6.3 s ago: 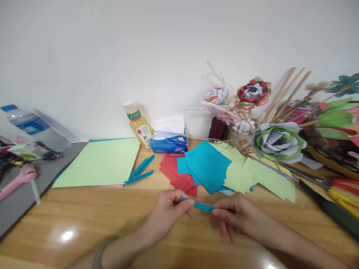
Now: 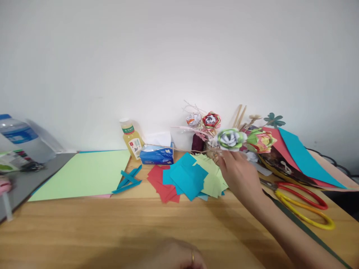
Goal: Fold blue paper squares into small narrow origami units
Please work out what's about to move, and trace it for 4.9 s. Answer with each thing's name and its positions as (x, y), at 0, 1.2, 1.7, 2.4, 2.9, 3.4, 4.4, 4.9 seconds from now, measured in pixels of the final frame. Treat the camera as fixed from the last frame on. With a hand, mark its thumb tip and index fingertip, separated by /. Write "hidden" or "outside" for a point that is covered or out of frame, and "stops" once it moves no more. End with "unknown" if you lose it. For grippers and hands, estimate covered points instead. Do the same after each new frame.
blue paper square: (188, 176) (188, 183) (191, 200) (198, 225) (196, 225) stops
green and white paper flower: (231, 139) (224, 142) stops
left hand: outside (184, 207)/(185, 187) (185, 207)/(188, 202) (191, 232)/(191, 235) (179, 229)/(184, 224) (180, 223)/(182, 230) (182, 222)/(183, 233) (181, 222)/(184, 228)
right hand: (220, 155)/(219, 152) (202, 201)/(194, 191) (204, 208)/(198, 203) (218, 232)/(212, 232) (214, 220)/(219, 228) (213, 220)/(220, 228) (211, 218)/(220, 228) (210, 217)/(219, 227)

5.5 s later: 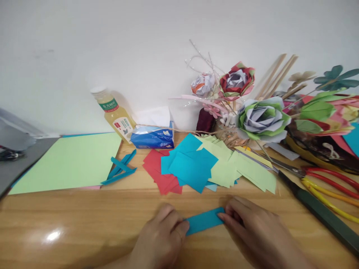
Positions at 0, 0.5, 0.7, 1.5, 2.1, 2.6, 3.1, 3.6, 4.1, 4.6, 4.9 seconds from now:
blue paper square: (203, 221) (203, 221) (204, 221) (205, 222) (204, 221) (206, 218) (207, 213) (204, 219) (202, 215) (202, 218) (202, 220)
left hand: (184, 223)/(187, 229) (188, 224)/(187, 229) (183, 226)/(185, 231) (178, 228)/(185, 228) (180, 225)/(183, 230) (189, 223)/(196, 221) (195, 241)/(200, 221) (191, 255)/(192, 231) (232, 265)/(226, 226) outside/(201, 236) outside/(190, 241)
right hand: (221, 211)/(232, 221) (223, 211)/(234, 222) (223, 213)/(233, 222) (222, 214)/(234, 225) (224, 214)/(232, 221) (224, 205)/(231, 210) outside/(195, 222) outside/(217, 212) outside/(217, 213) outside/(219, 213) outside/(224, 216)

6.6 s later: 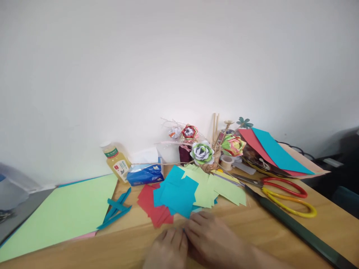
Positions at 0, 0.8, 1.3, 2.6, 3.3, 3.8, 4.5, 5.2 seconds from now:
blue paper square: (187, 226) (184, 208) (182, 200) (183, 229) (186, 227) (184, 238) (185, 235) (185, 235)
left hand: (177, 239)/(185, 236) (174, 206)/(168, 210) (167, 198)/(162, 203) (192, 247)/(193, 234) (177, 225)/(181, 212) (169, 256)/(172, 253) (169, 265)/(175, 261) (169, 268)/(178, 260)
right hand: (188, 244)/(191, 241) (192, 206)/(201, 223) (194, 197)/(201, 214) (193, 239)/(174, 233) (195, 235)/(189, 237) (188, 240)/(193, 248) (188, 241)/(189, 250) (189, 252)/(186, 255)

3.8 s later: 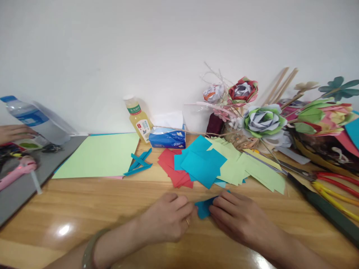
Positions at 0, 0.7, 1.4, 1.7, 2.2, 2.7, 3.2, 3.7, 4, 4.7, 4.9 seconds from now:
blue paper square: (208, 207) (208, 204) (210, 206) (206, 196) (207, 196) (206, 195) (206, 195) (206, 195) (209, 194) (207, 202) (213, 227)
left hand: (191, 217)/(193, 214) (190, 223)/(194, 221) (192, 228)/(199, 222) (193, 224)/(200, 217) (195, 227)/(199, 219) (194, 231)/(199, 225) (199, 230)/(203, 219) (197, 229)/(203, 218) (196, 226)/(201, 218) (192, 220)/(199, 205) (192, 220)/(193, 215)
right hand: (213, 210)/(215, 218) (214, 212)/(211, 218) (216, 223)/(208, 221) (218, 219)/(205, 213) (211, 212)/(212, 219) (209, 209)/(214, 217) (209, 208)/(213, 216) (209, 208)/(213, 211) (214, 201)/(216, 205) (208, 227)/(202, 225) (210, 215)/(205, 218)

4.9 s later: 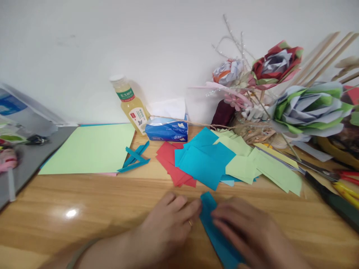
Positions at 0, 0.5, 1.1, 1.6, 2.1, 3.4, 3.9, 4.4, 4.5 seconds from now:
left hand: (194, 222)/(196, 215) (194, 218)/(202, 206) (196, 219)/(201, 205) (196, 220)/(203, 204) (195, 224)/(195, 216) (198, 224)/(208, 208) stops
right hand: (216, 222)/(211, 224) (213, 198)/(213, 201) (210, 196)/(209, 196) (222, 210)/(210, 203) (224, 214)/(208, 205) (222, 215)/(209, 207) (217, 211)/(203, 201) (225, 215)/(207, 201) (227, 219)/(208, 203)

